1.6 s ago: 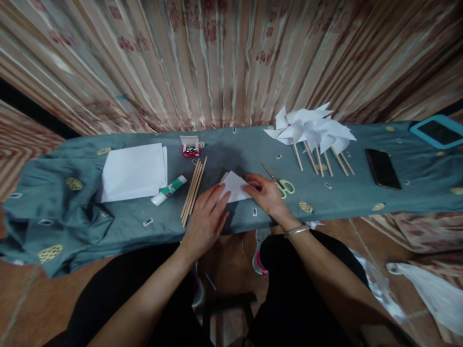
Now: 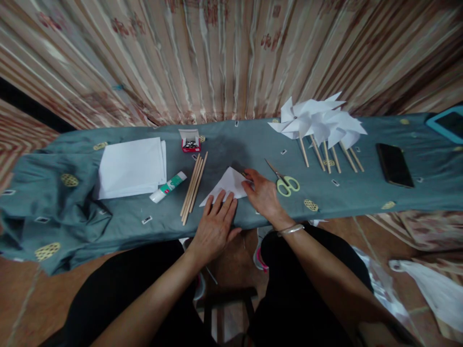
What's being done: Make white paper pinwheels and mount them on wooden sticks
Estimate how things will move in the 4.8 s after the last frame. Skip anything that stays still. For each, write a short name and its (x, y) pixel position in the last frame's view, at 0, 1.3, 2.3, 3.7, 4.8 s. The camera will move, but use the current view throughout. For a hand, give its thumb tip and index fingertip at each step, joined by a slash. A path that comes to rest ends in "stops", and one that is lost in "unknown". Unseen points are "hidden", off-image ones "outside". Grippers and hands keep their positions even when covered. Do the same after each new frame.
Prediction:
white square paper sheet: (229, 186) (234, 187) (243, 188) (250, 194) (228, 193)
right hand: (245, 181)/(242, 171) (272, 190)/(262, 175) (264, 191)/(263, 175) (274, 203)/(257, 195) (244, 203)/(241, 199)

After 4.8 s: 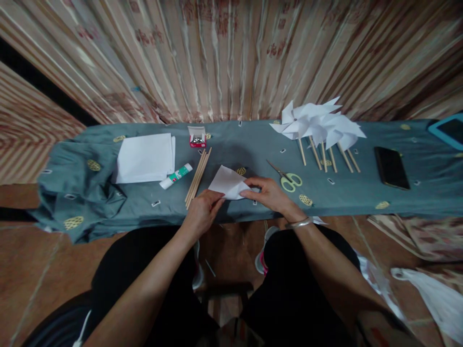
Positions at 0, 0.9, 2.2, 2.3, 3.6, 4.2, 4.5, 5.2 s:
left hand: (223, 200)/(229, 198) (219, 197)/(221, 186) (241, 219)/(239, 193) (241, 219)/(239, 193) (230, 222)/(229, 196) (214, 238)/(213, 211) (218, 232)/(213, 205) (224, 205)/(213, 181)
right hand: (242, 193)/(240, 190) (247, 187)/(247, 187) (246, 185)/(247, 184) (246, 185)/(247, 184) (257, 192)/(257, 178) (270, 191)/(261, 180) (263, 185)/(258, 176) (262, 187)/(259, 185)

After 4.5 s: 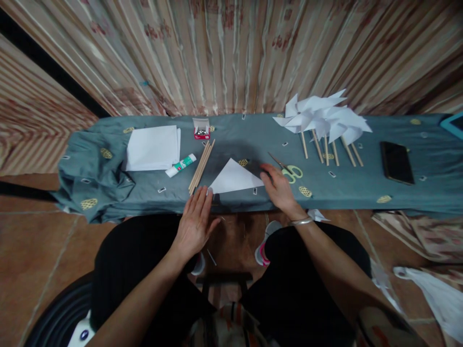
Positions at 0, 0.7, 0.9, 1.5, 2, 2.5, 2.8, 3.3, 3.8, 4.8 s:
white square paper sheet: (234, 178) (236, 174) (242, 174) (241, 167) (232, 158) (231, 143) (226, 143) (235, 152) (247, 141) (219, 133)
green-handled scissors: (287, 169) (287, 169) (287, 169) (287, 169) (283, 169) (279, 165) (273, 164) (273, 154) (276, 147) (245, 189)
left hand: (218, 218)/(214, 192) (223, 191)/(214, 169) (235, 181)/(232, 184) (233, 171)/(229, 172) (224, 165)/(221, 163) (223, 153)/(219, 151) (220, 152)/(216, 150) (225, 156)/(222, 153) (225, 147)/(224, 145) (205, 141)/(206, 138)
right hand: (263, 175)/(258, 167) (261, 176)/(258, 175) (265, 171)/(262, 169) (265, 176)/(258, 163) (290, 173)/(289, 168) (282, 169)/(283, 162) (277, 165)/(275, 161) (278, 146)/(268, 149) (265, 146)/(272, 146) (238, 196)/(232, 193)

